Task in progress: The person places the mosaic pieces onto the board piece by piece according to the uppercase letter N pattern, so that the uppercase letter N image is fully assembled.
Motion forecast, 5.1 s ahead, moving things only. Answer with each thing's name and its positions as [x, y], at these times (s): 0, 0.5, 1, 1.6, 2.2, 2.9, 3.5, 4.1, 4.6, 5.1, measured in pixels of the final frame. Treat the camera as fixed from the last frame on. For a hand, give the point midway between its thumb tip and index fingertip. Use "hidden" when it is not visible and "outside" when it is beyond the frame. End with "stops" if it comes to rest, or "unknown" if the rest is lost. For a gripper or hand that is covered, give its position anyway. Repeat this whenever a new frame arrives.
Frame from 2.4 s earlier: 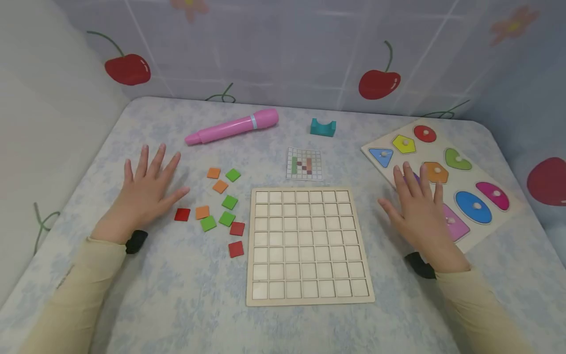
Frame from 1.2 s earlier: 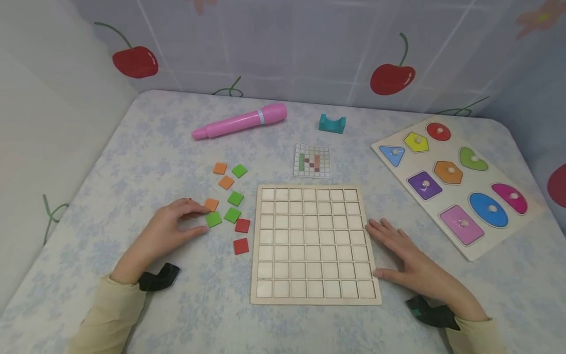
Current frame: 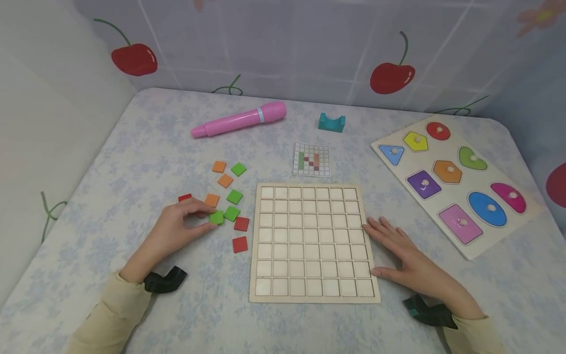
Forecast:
green square tile: [217, 217] [255, 230] [277, 260] [280, 267] stops
green square tile: [232, 212] [232, 212] [232, 212] [232, 212] [232, 212] [232, 212] [232, 214] [231, 213] [248, 217] [280, 241]
left hand: [218, 221] [255, 235] [279, 262] [282, 270] [248, 221] [235, 214] [235, 217] [235, 216] [252, 221] [284, 244]

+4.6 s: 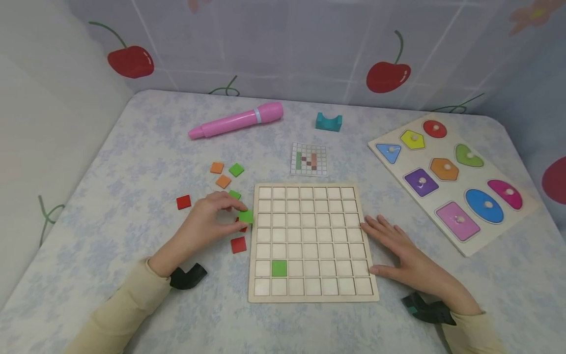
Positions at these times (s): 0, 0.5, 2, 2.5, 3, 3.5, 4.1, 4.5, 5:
green square tile: [246, 217] [279, 240] [279, 251] stops
green square tile: [234, 195] [234, 195] [234, 195] [234, 195] [234, 200] [233, 196] [261, 211] [276, 223] [278, 231]
left hand: [250, 221] [282, 243] [251, 210] [233, 198] [234, 200] [234, 199] [261, 214] [277, 226] [280, 235]

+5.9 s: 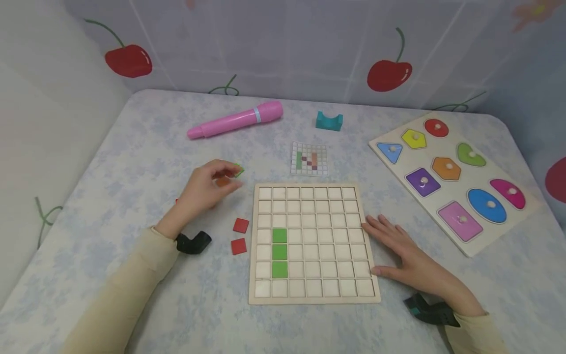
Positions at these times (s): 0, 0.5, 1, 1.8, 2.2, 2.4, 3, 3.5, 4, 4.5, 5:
green square tile: [239, 171] [236, 170] [239, 171] [240, 166] [264, 203] [276, 216] [280, 220] stops
left hand: [244, 180] [241, 167] [240, 170] [242, 169] [265, 204] [278, 217] [284, 221] [276, 215] [216, 198] [215, 204] [217, 204]

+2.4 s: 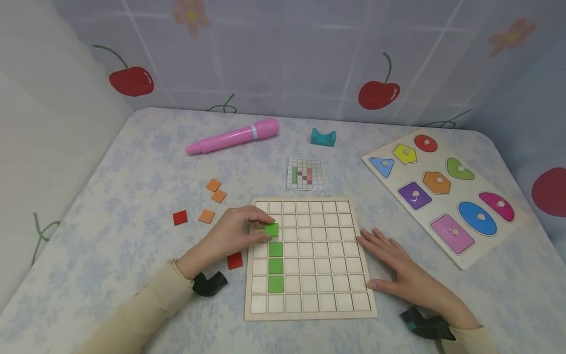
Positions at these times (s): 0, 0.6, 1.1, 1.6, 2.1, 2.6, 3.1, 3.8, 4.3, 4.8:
orange square tile: [206, 216] [206, 216] [206, 216] [206, 216] [206, 216] [208, 217] [216, 216] [305, 216] [316, 231] [317, 233]
left hand: [274, 231] [280, 235] [272, 228] [213, 212] [212, 218] [214, 219] [221, 216] [311, 218] [325, 231] [322, 232]

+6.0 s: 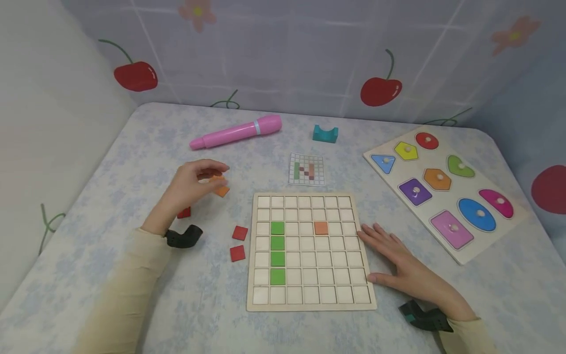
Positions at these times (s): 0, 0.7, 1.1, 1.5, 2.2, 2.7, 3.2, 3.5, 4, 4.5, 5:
orange square tile: [216, 178] [216, 178] [215, 181] [226, 173] [317, 221] [321, 237] [323, 242] stops
left hand: [232, 178] [219, 179] [218, 180] [228, 175] [320, 223] [326, 238] [324, 244] [320, 239] [241, 186] [226, 191] [227, 192]

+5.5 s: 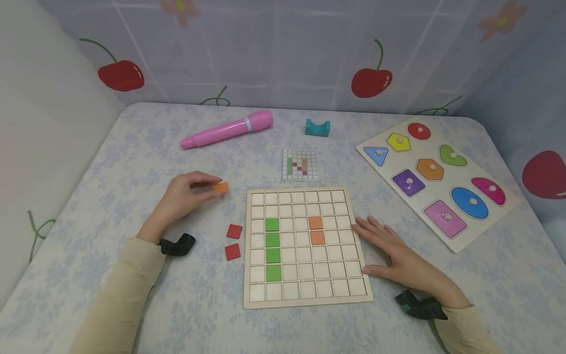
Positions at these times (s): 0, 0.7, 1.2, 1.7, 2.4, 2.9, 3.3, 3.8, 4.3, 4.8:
orange square tile: [222, 188] [288, 218] [317, 250] stops
red square tile: [177, 212] [177, 212] [177, 212] [177, 212] [177, 212] [177, 212] [177, 211] [179, 208] [223, 205] [307, 241]
left hand: [224, 188] [290, 220] [325, 251] [322, 258] [216, 203] [176, 206] [179, 211] [179, 207] [224, 206] [308, 243]

